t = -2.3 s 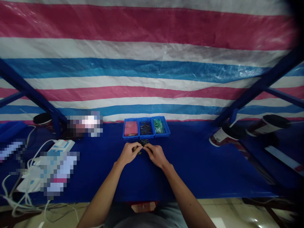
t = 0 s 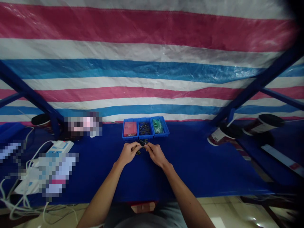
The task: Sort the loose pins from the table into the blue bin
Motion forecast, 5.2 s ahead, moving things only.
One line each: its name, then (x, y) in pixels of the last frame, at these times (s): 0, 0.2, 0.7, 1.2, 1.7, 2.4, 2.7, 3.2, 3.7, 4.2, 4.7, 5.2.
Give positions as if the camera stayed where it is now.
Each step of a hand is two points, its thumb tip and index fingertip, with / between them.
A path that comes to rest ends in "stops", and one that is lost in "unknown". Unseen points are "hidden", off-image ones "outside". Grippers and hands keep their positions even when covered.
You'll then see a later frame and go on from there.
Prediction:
pile of small dark pins: (142, 145) (142, 145) (142, 145) (142, 145) (142, 145) (142, 145) (142, 145) (142, 145) (142, 145) (142, 145) (142, 145) (137, 149)
small dark pin: (143, 146) (147, 145) (146, 129) hidden hidden hidden hidden hidden hidden hidden hidden hidden
small dark pin: hidden hidden hidden hidden hidden (144, 151) (144, 146) (140, 144) (141, 144) (144, 143) stops
left hand: (141, 146)/(141, 149) (140, 145)/(140, 148) (138, 143)/(138, 147) (134, 140)/(135, 143) (136, 141)/(136, 144) (137, 142)/(137, 145) (139, 144)/(139, 145) (138, 143)/(139, 145) (139, 144)/(140, 146) (135, 142)/(135, 143) (126, 144)/(126, 145) (126, 150)/(128, 145)
right hand: (146, 146)/(147, 152) (148, 144)/(149, 150) (148, 130)/(147, 128) (142, 153)/(141, 153) (140, 153)/(140, 153) (145, 151)/(145, 152) (146, 148)/(145, 148) (142, 145)/(141, 144) (144, 145)/(142, 144) stops

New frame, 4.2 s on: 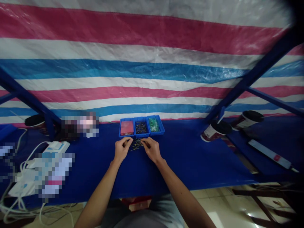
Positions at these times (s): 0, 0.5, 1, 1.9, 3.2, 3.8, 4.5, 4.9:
small dark pin: (141, 141) (142, 140) (141, 141) (140, 141) (136, 145) stops
left hand: (132, 140)/(132, 141) (123, 142)/(123, 143) (123, 149)/(125, 144) (132, 143)/(133, 140) (135, 146)/(136, 147) stops
right hand: (142, 142)/(140, 141) (143, 141)/(142, 141) (142, 142)/(141, 142) (142, 142)/(141, 142) (139, 146)/(135, 145) (139, 146)/(138, 149) (139, 146)/(136, 145) (139, 146)/(136, 146)

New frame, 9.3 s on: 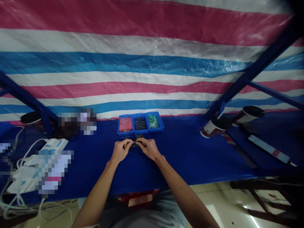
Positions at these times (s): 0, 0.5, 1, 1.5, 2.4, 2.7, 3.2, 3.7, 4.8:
small dark pin: (134, 142) (134, 142) (135, 142) (134, 141) (136, 142) (136, 141) (144, 127) hidden hidden
left hand: (132, 142)/(133, 143) (132, 142)/(133, 143) (132, 142)/(133, 143) (132, 142)/(133, 144) (133, 142)/(133, 144) (132, 142)/(133, 143) (129, 140)/(129, 141) (126, 137)/(127, 138) (132, 142)/(133, 142)
right hand: (137, 143)/(136, 141) (137, 143)/(135, 142) (137, 144)/(136, 141) (137, 143)/(135, 141) (139, 141)/(140, 147) (139, 140)/(138, 145) (145, 130)/(145, 125) (128, 155)/(126, 153) (138, 137)/(137, 139)

